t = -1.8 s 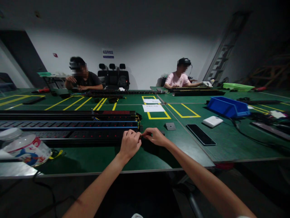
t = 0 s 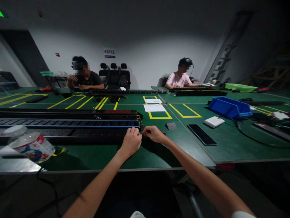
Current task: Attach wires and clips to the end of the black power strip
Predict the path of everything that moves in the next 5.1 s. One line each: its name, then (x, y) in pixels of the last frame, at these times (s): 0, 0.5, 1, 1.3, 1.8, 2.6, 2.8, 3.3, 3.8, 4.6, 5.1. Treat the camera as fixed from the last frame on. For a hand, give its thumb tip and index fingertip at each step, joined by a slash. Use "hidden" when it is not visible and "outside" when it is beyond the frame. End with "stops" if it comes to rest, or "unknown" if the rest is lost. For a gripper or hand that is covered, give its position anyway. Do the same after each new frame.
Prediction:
small black plastic end cap: hidden hidden hidden hidden (159, 133) (157, 133) (155, 134) (152, 138) (151, 133) (149, 133) (147, 135)
left hand: (140, 138)/(139, 139) (142, 138)/(140, 136) (142, 138)/(141, 136) (143, 135)/(141, 135) (143, 134)/(141, 135) (143, 136)/(144, 135) stops
right hand: (146, 134)/(143, 135) (145, 135)/(143, 135) (146, 135)/(143, 135) (151, 133)/(144, 134) (167, 119)/(164, 123) (157, 132)/(162, 133) (156, 133)/(160, 134) (156, 137)/(158, 135) (150, 137)/(149, 133) (148, 136)/(146, 130) (146, 142)/(143, 131)

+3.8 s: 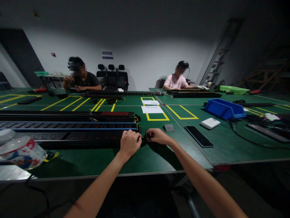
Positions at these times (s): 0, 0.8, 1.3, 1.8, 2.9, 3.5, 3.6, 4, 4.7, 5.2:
right hand: (148, 140)/(147, 136) (146, 138)/(144, 132) (143, 145)/(141, 133) (141, 144)/(140, 133) stops

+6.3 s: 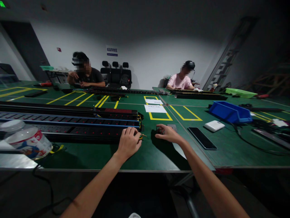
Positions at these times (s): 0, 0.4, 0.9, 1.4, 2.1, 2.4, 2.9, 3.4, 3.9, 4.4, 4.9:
right hand: (156, 136)/(157, 126) (148, 135)/(145, 134) (140, 134)/(143, 137) (140, 135)/(143, 136) (141, 136)/(142, 136) (141, 136)/(142, 136) (141, 135)/(143, 136) (145, 135)/(142, 135) stops

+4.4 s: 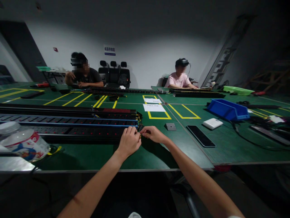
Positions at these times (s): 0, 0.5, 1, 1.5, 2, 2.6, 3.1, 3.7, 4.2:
right hand: (143, 134)/(140, 134) (144, 135)/(141, 133) (146, 133)/(142, 133) (145, 135)/(139, 135) (151, 128)/(146, 127) (158, 131)/(157, 130) (150, 138)/(148, 134) (147, 140)/(144, 131) (145, 143)/(143, 132)

